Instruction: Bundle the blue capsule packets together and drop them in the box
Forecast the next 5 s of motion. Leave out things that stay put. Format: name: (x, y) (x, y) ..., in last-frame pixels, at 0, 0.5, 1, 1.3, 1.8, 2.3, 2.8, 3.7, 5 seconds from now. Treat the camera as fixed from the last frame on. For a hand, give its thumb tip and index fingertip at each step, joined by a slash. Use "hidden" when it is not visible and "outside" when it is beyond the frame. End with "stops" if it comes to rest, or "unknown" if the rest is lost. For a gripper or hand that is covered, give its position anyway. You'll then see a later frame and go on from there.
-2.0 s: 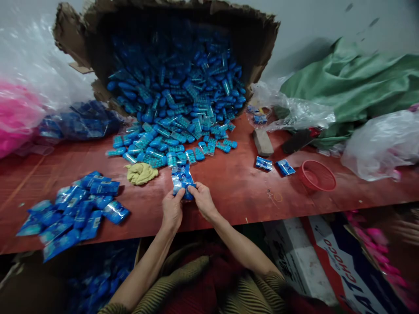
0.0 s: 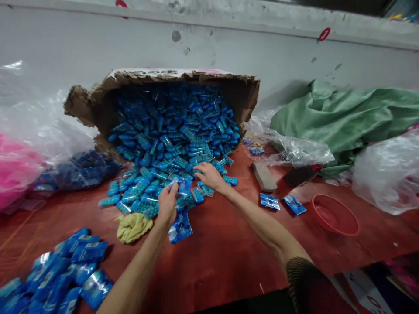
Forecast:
blue printed label sleeve: (181, 186) (205, 172) (208, 188) (197, 221) (185, 256) (187, 260) (187, 266) (182, 268) (182, 266)
blue capsule packet: hidden (213, 195) (213, 195) (224, 225) (223, 217) (208, 249) (209, 257) (207, 262) (204, 269)
left hand: (179, 183)/(179, 185) (203, 170)/(204, 170) (206, 190)/(204, 190) (192, 213)/(194, 221) (181, 250)/(183, 263) (179, 253)/(183, 260) (177, 266)/(180, 264) (172, 270)/(175, 268) (172, 265)/(174, 263)
right hand: (195, 175)/(193, 171) (208, 170)/(205, 163) (221, 188)/(216, 180) (226, 213)/(222, 204) (218, 223)/(221, 209) (213, 243)/(210, 230) (214, 259)/(213, 241) (212, 269)/(217, 251) (209, 282)/(214, 266)

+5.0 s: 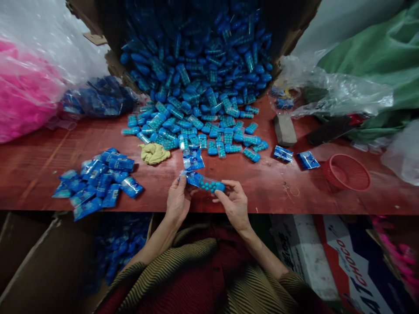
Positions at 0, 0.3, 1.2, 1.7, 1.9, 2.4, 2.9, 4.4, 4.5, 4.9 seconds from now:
blue printed label sleeve: (194, 179) (197, 182) (201, 183) (203, 187) (203, 187) (203, 186) (199, 184) (119, 168) (118, 178) hidden
blue capsule packet: (212, 186) (211, 186) (204, 186) (205, 190) (206, 191) (206, 189) (202, 186) (119, 168) (119, 178) hidden
bunch of labelled blue packets: (98, 180) (98, 180) (98, 180) (98, 180) (98, 180) (98, 180) (98, 180) (98, 195) (96, 204) (85, 226)
left hand: (187, 175)/(188, 178) (190, 175)/(189, 180) (203, 182)/(205, 178) (205, 187)/(209, 185) (205, 188)/(210, 188) (208, 187)/(212, 187) (205, 186)/(210, 187) (114, 160)/(119, 157) (112, 170)/(117, 166) (60, 199)/(69, 196)
right hand: (216, 191)/(222, 183) (214, 190)/(220, 183) (207, 195)/(211, 177) (206, 199)/(203, 181) (208, 197)/(204, 182) (211, 191)/(208, 177) (206, 193)/(204, 179) (130, 207)/(122, 183) (129, 215)/(121, 191) (111, 235)/(100, 224)

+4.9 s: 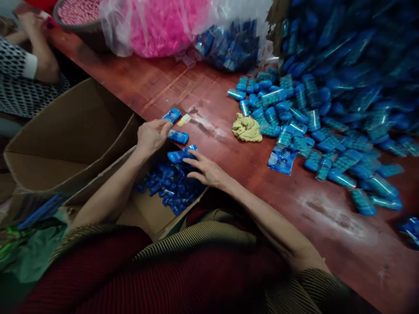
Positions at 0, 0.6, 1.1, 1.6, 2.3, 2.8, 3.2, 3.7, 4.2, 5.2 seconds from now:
blue printed label sleeve: hidden hidden hidden hidden hidden hidden (275, 162) (275, 165) (279, 168) (280, 175)
left hand: (172, 123)/(171, 123) (172, 131)/(174, 133) (239, 121)/(238, 109) (251, 131)/(252, 117) (269, 167)/(270, 151) (274, 171)/(271, 157) (276, 173)/(268, 168) (292, 173)/(281, 167) (292, 174)/(281, 172) (284, 172)/(279, 177)
right hand: (188, 175)/(183, 160) (178, 177)/(173, 164) (233, 136)/(236, 121) (269, 169)/(278, 157) (281, 168)/(278, 162) (282, 166)/(279, 162) (284, 166)/(281, 162) (293, 173)/(289, 167) (291, 172)/(285, 178) (322, 167)/(321, 162)

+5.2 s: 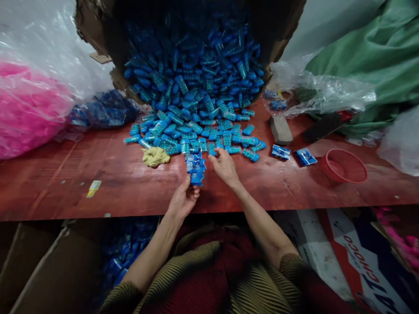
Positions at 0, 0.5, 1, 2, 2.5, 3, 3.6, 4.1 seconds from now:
blue capsule packet: (220, 150) (220, 150) (220, 150) (223, 161) (216, 174) (216, 178) stops
left hand: (192, 176)/(191, 181) (192, 177)/(193, 181) (197, 180)/(197, 182) (195, 182)/(197, 187) (194, 181)/(197, 186) (193, 182)/(195, 186) (192, 182)/(196, 186) (194, 183)/(199, 187)
right hand: (209, 157)/(210, 153) (204, 179)/(203, 168) (208, 181)/(202, 168) (220, 162)/(218, 151) (218, 177)/(217, 163) (218, 183)/(219, 168) (220, 186)/(227, 173) (219, 188)/(227, 177)

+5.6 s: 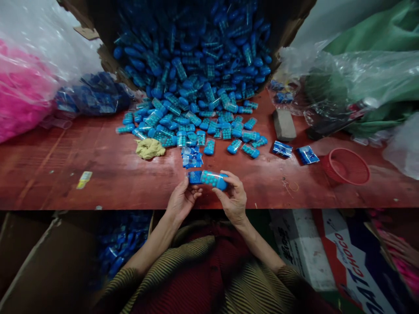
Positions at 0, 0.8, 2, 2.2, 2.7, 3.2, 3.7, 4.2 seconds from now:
blue capsule packet: (214, 180) (215, 180) (223, 176) (221, 176) (215, 179) (216, 180) (212, 184) (202, 186)
right hand: (216, 190)/(223, 179) (216, 191)/(221, 182) (223, 184)/(233, 176) (222, 184)/(232, 175) (216, 188)/(225, 178) (217, 189)/(224, 180) (213, 193)/(219, 182) (209, 193)/(207, 183)

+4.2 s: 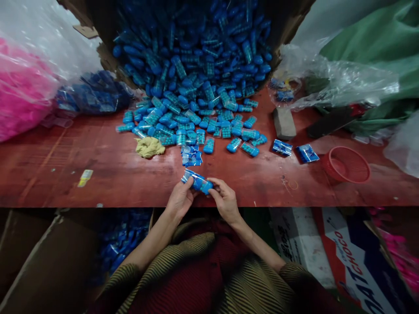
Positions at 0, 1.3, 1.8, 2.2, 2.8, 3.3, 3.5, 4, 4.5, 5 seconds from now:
blue printed label sleeve: (194, 180) (201, 186) (202, 187) (199, 185) (197, 183) (199, 184) (197, 184) (195, 184) (91, 165) (91, 165)
blue capsule packet: (201, 184) (206, 190) (206, 190) (204, 187) (201, 185) (202, 186) (201, 186) (197, 187) (93, 164) (93, 164)
left hand: (196, 176)/(194, 178) (207, 188)/(212, 182) (208, 188)/(214, 182) (204, 183)/(210, 182) (206, 185)/(211, 183) (205, 185)/(210, 184) (206, 186)/(209, 186) (202, 185)/(206, 186) (154, 169)/(157, 166) (170, 151)/(158, 139)
right hand: (208, 191)/(206, 181) (211, 202)/(206, 174) (212, 197)/(206, 175) (209, 193)/(204, 177) (206, 196)/(203, 177) (208, 195)/(202, 179) (207, 195)/(201, 180) (201, 198)/(196, 183) (195, 175)/(192, 165) (193, 174)/(190, 164)

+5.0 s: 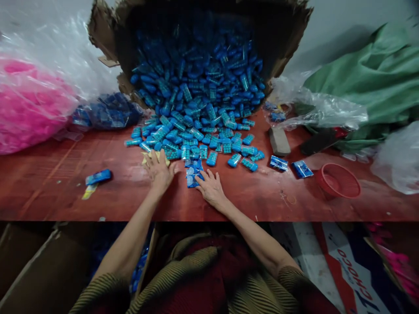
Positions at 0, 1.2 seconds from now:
left hand: (176, 166)/(165, 154) (159, 166)/(152, 156)
right hand: (197, 189)/(194, 178) (157, 165)/(152, 160)

